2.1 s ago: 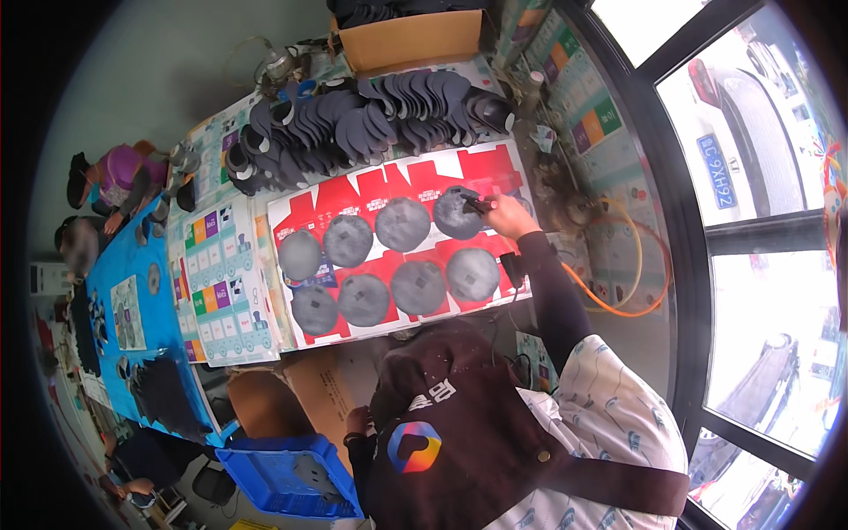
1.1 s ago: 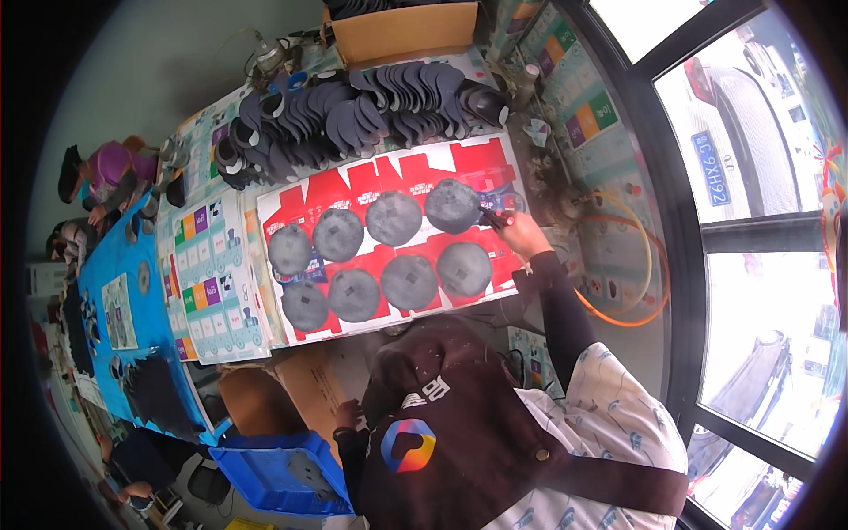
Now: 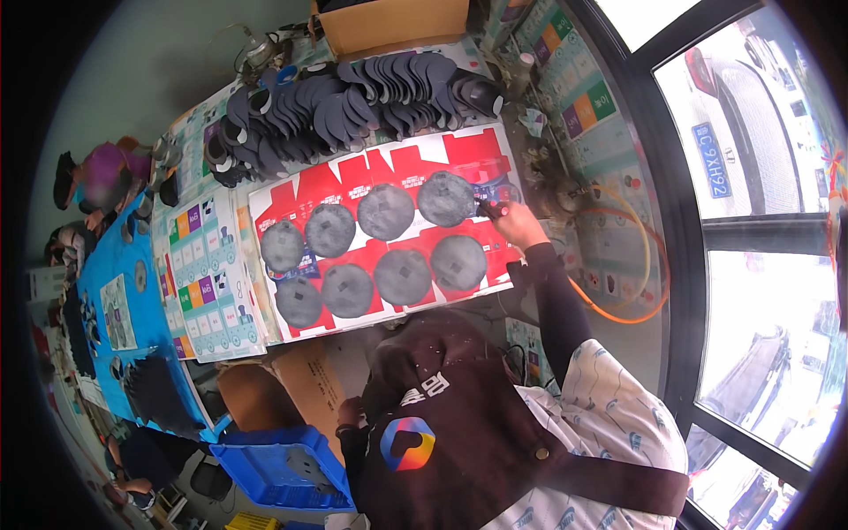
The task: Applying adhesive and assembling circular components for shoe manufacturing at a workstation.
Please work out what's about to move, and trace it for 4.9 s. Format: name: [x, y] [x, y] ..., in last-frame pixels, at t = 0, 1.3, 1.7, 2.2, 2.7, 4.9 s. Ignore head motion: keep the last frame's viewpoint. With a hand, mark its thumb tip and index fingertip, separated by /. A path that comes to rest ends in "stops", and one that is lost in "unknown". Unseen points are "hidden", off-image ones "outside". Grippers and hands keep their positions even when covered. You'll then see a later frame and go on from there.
spray gun with hoses: [489, 209] [536, 242] stops
round gray fabric piece: [298, 302] [298, 302] [296, 303] [297, 305] [291, 311] [194, 243]
round gray fabric piece: [347, 290] [347, 290] [339, 293] [339, 296] [341, 298] [221, 214]
left hand: [360, 400]/[363, 400] [301, 291]/[300, 273] [301, 280]/[297, 276] [299, 285]/[297, 283] [297, 298]/[294, 297] [190, 260]/[189, 265]
right hand: [498, 212]/[496, 212] [382, 286]/[382, 275] [353, 267]/[350, 259] [343, 266]/[342, 261] [338, 266]/[342, 266] [244, 219]/[241, 202]

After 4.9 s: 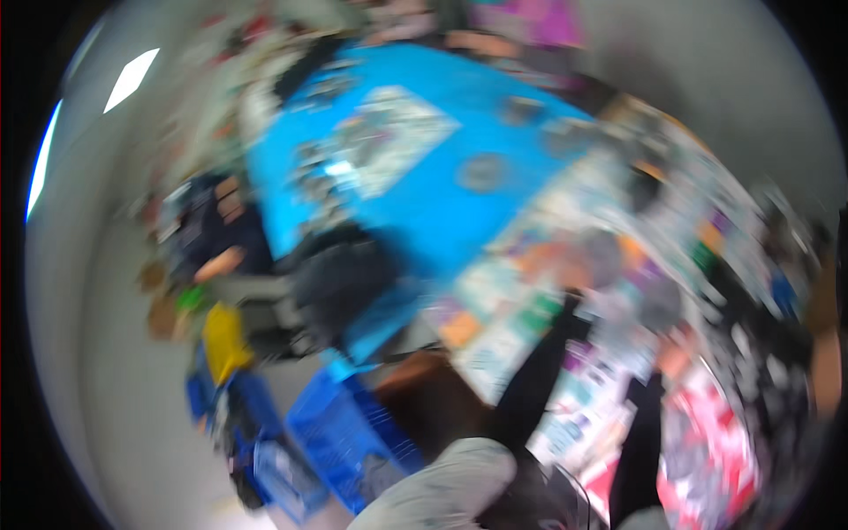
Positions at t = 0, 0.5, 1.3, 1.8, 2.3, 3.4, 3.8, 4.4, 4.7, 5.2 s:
round gray fabric piece: [595, 258] [566, 249] [606, 259] stops
round gray fabric piece: [660, 303] [634, 294] [665, 310] stops
left hand: [569, 258]/[562, 259] [543, 263]/[509, 242] [314, 498]/[315, 470] [375, 509]/[389, 491] outside unknown
right hand: [665, 339]/[682, 328] [646, 326]/[658, 318] [639, 414]/[638, 398] outside outside outside outside outside outside outside

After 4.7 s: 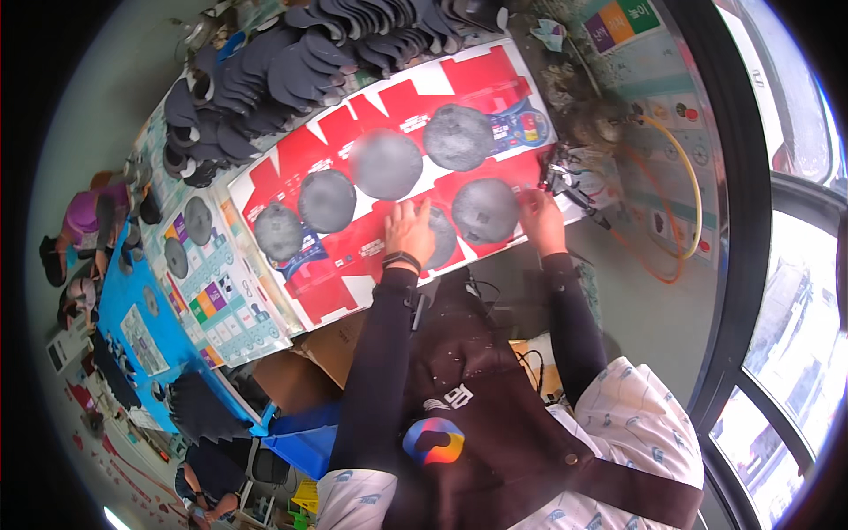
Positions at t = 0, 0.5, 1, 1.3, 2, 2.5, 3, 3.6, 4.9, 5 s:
round gray fabric piece: [431, 238] [434, 238] [426, 244] [398, 237] [436, 240] [251, 306] [188, 306] [202, 296] [195, 297] [195, 297]
round gray fabric piece: [485, 211] [486, 208] [477, 208] [461, 202] [488, 204] [326, 226] [214, 265] [230, 254] [220, 259] [220, 259]
left hand: [425, 227]/[426, 201] [427, 212]/[429, 206] [424, 202]/[420, 206] [411, 187]/[407, 186] [447, 213]/[442, 206] [238, 314]/[234, 311] [186, 322]/[180, 313] [196, 307]/[194, 305] [191, 308]/[182, 313] [193, 319]/[187, 323]
right hand: [528, 204]/[529, 197] [486, 240]/[478, 232] [455, 243]/[455, 242] [432, 237]/[427, 230] [481, 234]/[476, 230] [329, 242]/[325, 233] [211, 251]/[214, 247] [235, 244]/[231, 240] [154, 363]/[150, 369] [169, 364]/[164, 371]

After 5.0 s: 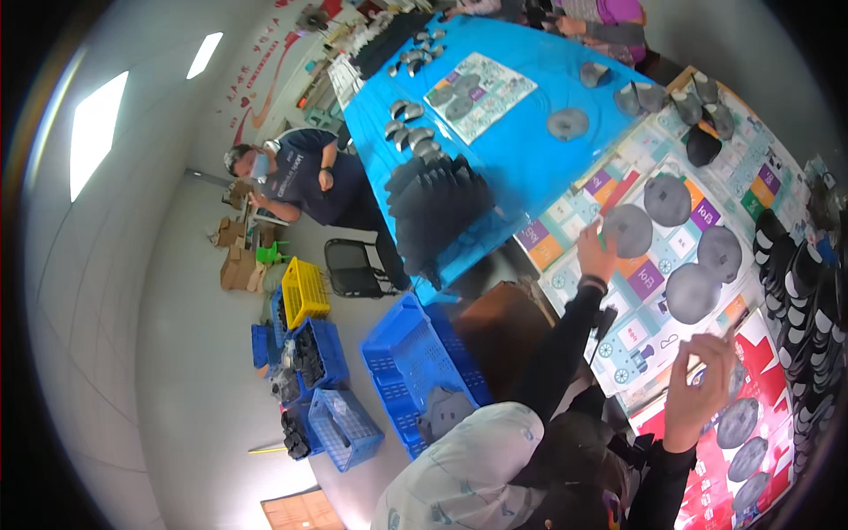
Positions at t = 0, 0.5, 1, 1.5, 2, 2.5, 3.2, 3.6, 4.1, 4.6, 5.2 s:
left hand: [610, 236]/[599, 220] [613, 356]/[605, 342] [632, 418]/[634, 406] [599, 429]/[602, 421] [630, 429]/[614, 433] [670, 414]/[661, 412] [666, 350]/[680, 324] [733, 385]/[751, 382] [731, 383]/[742, 380] [740, 384]/[740, 380] [735, 393]/[733, 388]
right hand: [692, 349]/[693, 349] [702, 473]/[703, 474] [697, 516]/[699, 518] outside [673, 526]/[673, 525] [694, 497]/[695, 493] [709, 481]/[714, 477] [738, 447]/[745, 441] [746, 424]/[758, 413] [748, 414]/[754, 410] [745, 438]/[750, 438]

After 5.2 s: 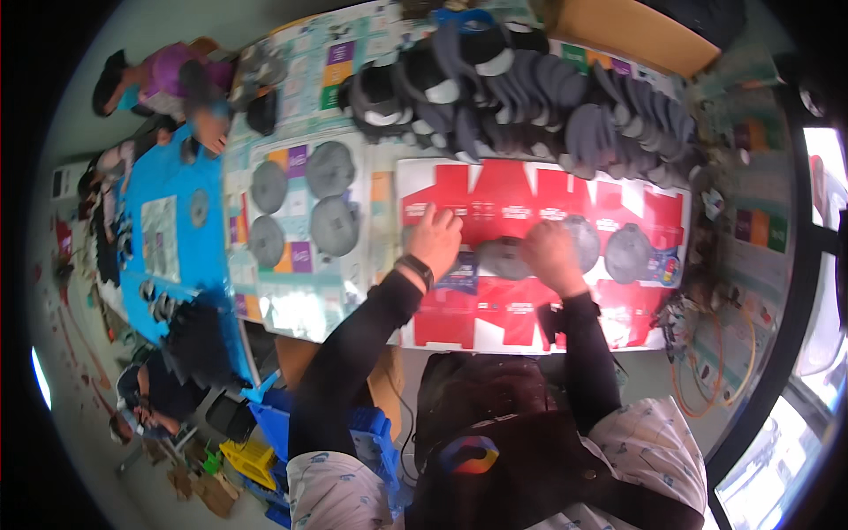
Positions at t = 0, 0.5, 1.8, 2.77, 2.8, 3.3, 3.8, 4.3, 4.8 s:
round gray fabric piece: [431, 252] [322, 320] [276, 290] stops
round gray fabric piece: [507, 257] [409, 305] [343, 293] stops
round gray fabric piece: [576, 245] [576, 245] [576, 245] [576, 245] [576, 245] [581, 251] [577, 252] [486, 353] [286, 328]
round gray fabric piece: [628, 253] [628, 253] [628, 253] [628, 253] [628, 253] [622, 254] [615, 254] [624, 261] [328, 221]
left hand: [454, 239]/[451, 236] [291, 321]/[289, 320] [268, 300]/[262, 294] [577, 233]/[587, 217] [576, 234]/[586, 217] [582, 218]/[581, 215] [579, 224]/[577, 224] [450, 346]/[448, 338] [284, 339]/[276, 317]
right hand: [528, 248]/[535, 242] [415, 301]/[418, 289] [381, 300]/[378, 281] [649, 250]/[653, 239] [648, 247]/[652, 236] [638, 229]/[638, 228] [626, 234]/[633, 233] [634, 259]/[634, 255] [325, 211]/[330, 202]

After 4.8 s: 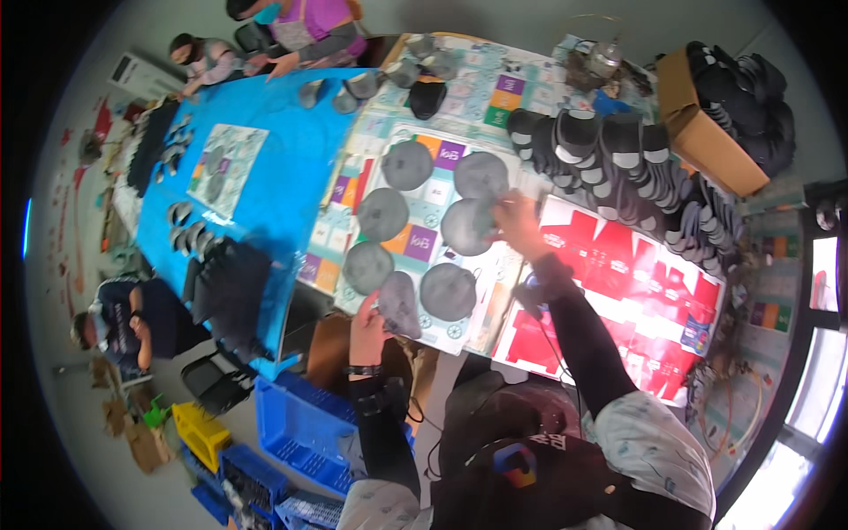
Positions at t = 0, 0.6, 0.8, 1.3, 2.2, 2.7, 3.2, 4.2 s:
round gray fabric piece: [399, 305] [422, 263] [426, 256] [421, 267] stops
round gray fabric piece: [489, 219] [433, 204] [443, 197] [430, 211] stops
left hand: [382, 317]/[380, 291] [407, 285]/[405, 277] [415, 274]/[409, 265] [365, 343]/[364, 330] outside/[341, 526] outside outside outside
right hand: [494, 209]/[497, 203] [459, 202]/[462, 191] [462, 200]/[466, 190] [421, 525]/outside [287, 518]/[269, 495] outside outside outside

